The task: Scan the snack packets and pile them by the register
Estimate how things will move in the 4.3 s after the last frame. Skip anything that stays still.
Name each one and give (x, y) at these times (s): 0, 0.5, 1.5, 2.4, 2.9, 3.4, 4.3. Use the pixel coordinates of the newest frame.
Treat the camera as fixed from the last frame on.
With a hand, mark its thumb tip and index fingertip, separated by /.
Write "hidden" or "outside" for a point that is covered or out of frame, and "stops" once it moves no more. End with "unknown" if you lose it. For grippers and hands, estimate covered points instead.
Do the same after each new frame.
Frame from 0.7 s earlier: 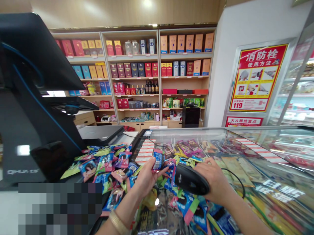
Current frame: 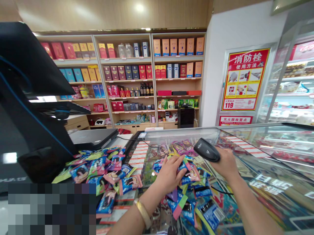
black handheld barcode scanner: (207, 150) (205, 152) (184, 175) (181, 177) (185, 172) (212, 148) (206, 151)
blue and pink snack packet: (130, 183) (138, 178) (145, 166) (149, 169) (149, 168) (177, 163) hidden
blue and pink snack packet: hidden hidden (112, 178) (112, 178) (112, 178) (112, 178) (106, 170)
left hand: (185, 170)/(187, 157) (136, 190)/(142, 173) (143, 158)/(150, 157) (150, 162)/(154, 162) (150, 161)/(154, 160) (182, 163)/(183, 152) (122, 179)/(121, 169)
right hand: (210, 156)/(208, 148) (206, 158)/(206, 153) (186, 177)/(184, 174) (186, 179)/(186, 178) (188, 174)/(188, 172) (214, 155)/(215, 152) (207, 157)/(207, 151)

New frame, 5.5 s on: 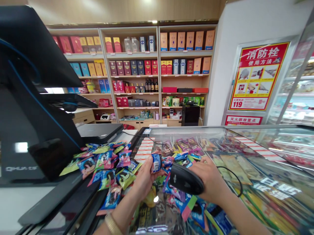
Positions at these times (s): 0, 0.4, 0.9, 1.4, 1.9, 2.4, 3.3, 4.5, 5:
black handheld barcode scanner: (186, 180) (187, 179) (214, 152) (216, 150) (213, 151) (207, 156) (186, 155) (192, 151) (199, 149)
blue and pink snack packet: (156, 163) (156, 163) (169, 165) (173, 159) hidden hidden hidden hidden hidden
blue and pink snack packet: (112, 199) (112, 199) (112, 199) (112, 199) hidden hidden (145, 153) (157, 161) (165, 173)
left hand: (153, 156)/(159, 157) (154, 156)/(159, 156) (171, 169)/(171, 157) (188, 172)/(183, 154) (136, 193)/(143, 178) (115, 206)/(126, 188) (145, 151)/(144, 149) (160, 163)/(161, 153) (171, 181)/(176, 163)
right hand: (192, 181)/(190, 179) (193, 182)/(191, 181) (215, 158)/(215, 152) (218, 156)/(218, 150) (214, 158)/(215, 151) (209, 160)/(209, 157) (191, 160)/(188, 156) (196, 158)/(194, 154) (201, 155)/(201, 151)

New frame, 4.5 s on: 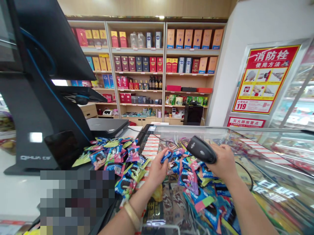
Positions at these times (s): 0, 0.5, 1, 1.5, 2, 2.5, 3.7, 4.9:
black handheld barcode scanner: (201, 149) (208, 147) (205, 148) (204, 150) (190, 164) (186, 165) (204, 151) (195, 161)
blue and pink snack packet: (166, 157) (175, 168) (165, 182) stops
blue and green snack packet: (136, 172) (136, 172) (142, 163) (144, 151) (152, 150) (157, 152) (178, 175) (178, 175)
left hand: (168, 160)/(169, 150) (180, 177)/(185, 160) (139, 177)/(142, 164) (148, 149)/(147, 144) (158, 152)/(155, 143) (160, 155)/(160, 145) (153, 161)/(151, 150) (146, 145)/(145, 147)
right hand: (205, 156)/(203, 152) (209, 153)/(210, 149) (206, 154)/(207, 149) (207, 155)/(207, 153) (193, 167)/(192, 165) (190, 170)/(191, 171) (208, 156)/(205, 151) (198, 164)/(194, 158)

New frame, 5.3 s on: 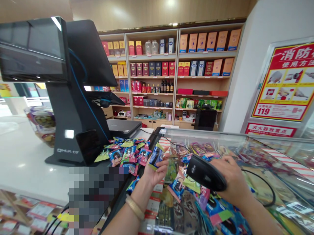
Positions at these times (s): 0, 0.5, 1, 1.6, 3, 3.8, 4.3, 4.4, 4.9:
black handheld barcode scanner: (206, 174) (201, 176) (208, 170) (227, 154) (217, 158) (204, 169) (205, 167) (211, 162) (215, 159)
blue and green snack packet: (156, 156) (161, 160) (166, 163) (202, 168) (199, 170) hidden hidden hidden hidden
blue, pink and green snack packet: (132, 187) (132, 187) (132, 187) (132, 187) (165, 151) (170, 159) (170, 159) (170, 159) (179, 167)
left hand: (163, 156)/(165, 149) (167, 159)/(168, 146) (169, 153)/(174, 148) (204, 165)/(202, 155) (164, 150)/(168, 150) (176, 158)/(177, 156) (174, 158)/(176, 156) (176, 160)/(175, 154) (184, 171)/(183, 158)
right hand: (209, 175)/(207, 173) (205, 178)/(203, 176) (213, 174)/(209, 169) (228, 161)/(229, 158) (222, 164)/(219, 160) (210, 174)/(207, 172) (214, 174)/(208, 168) (218, 169)/(212, 162) (221, 166)/(217, 161)

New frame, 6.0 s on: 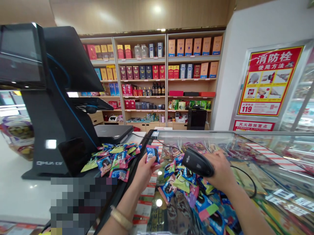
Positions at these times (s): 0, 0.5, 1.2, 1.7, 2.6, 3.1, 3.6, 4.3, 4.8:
black handheld barcode scanner: (198, 163) (187, 173) (194, 165) (205, 154) (199, 159) (198, 159) (198, 161) (191, 168) (190, 168)
blue and pink snack packet: (152, 154) (158, 160) (160, 159) (180, 160) hidden hidden hidden hidden hidden
blue and pink snack packet: (120, 174) (120, 174) (120, 174) (120, 174) (117, 174) (142, 164) (159, 168) (161, 161) (161, 161)
left hand: (157, 156)/(156, 154) (163, 164)/(158, 152) (162, 162)/(159, 151) (180, 162)/(179, 151) (118, 178)/(124, 170) (145, 167)/(143, 157) (156, 152)/(159, 158) (165, 164)/(163, 153) (165, 165)/(163, 152)
right hand: (205, 169)/(199, 162) (194, 177)/(191, 175) (201, 169)/(197, 166) (209, 159)/(209, 155) (205, 164)/(202, 159) (204, 164)/(202, 161) (205, 166)/(202, 163) (198, 172)/(194, 170) (198, 173)/(195, 172)

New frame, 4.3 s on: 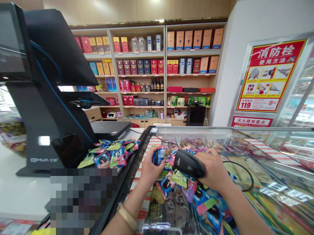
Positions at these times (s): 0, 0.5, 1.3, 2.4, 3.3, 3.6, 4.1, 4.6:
black handheld barcode scanner: (189, 164) (189, 164) (201, 150) (197, 153) (188, 165) (190, 163) (207, 147) (206, 148)
blue and pink snack packet: (158, 157) (159, 156) (174, 154) hidden hidden hidden hidden hidden
blue and green snack packet: hidden hidden hidden (129, 134) (158, 152) (159, 152) (185, 148) (184, 153)
left hand: (163, 160)/(161, 149) (163, 161)/(161, 148) (177, 151)/(171, 141) (126, 134)/(130, 131) (165, 158)/(156, 144) (166, 157)/(156, 144) (185, 152)/(185, 142) (171, 152)/(172, 143)
right hand: (196, 168)/(192, 165) (197, 168)/(193, 167) (206, 156)/(204, 152) (202, 158)/(201, 154) (193, 170)/(192, 168) (197, 168)/(193, 165) (211, 153)/(210, 148) (209, 153)/(208, 149)

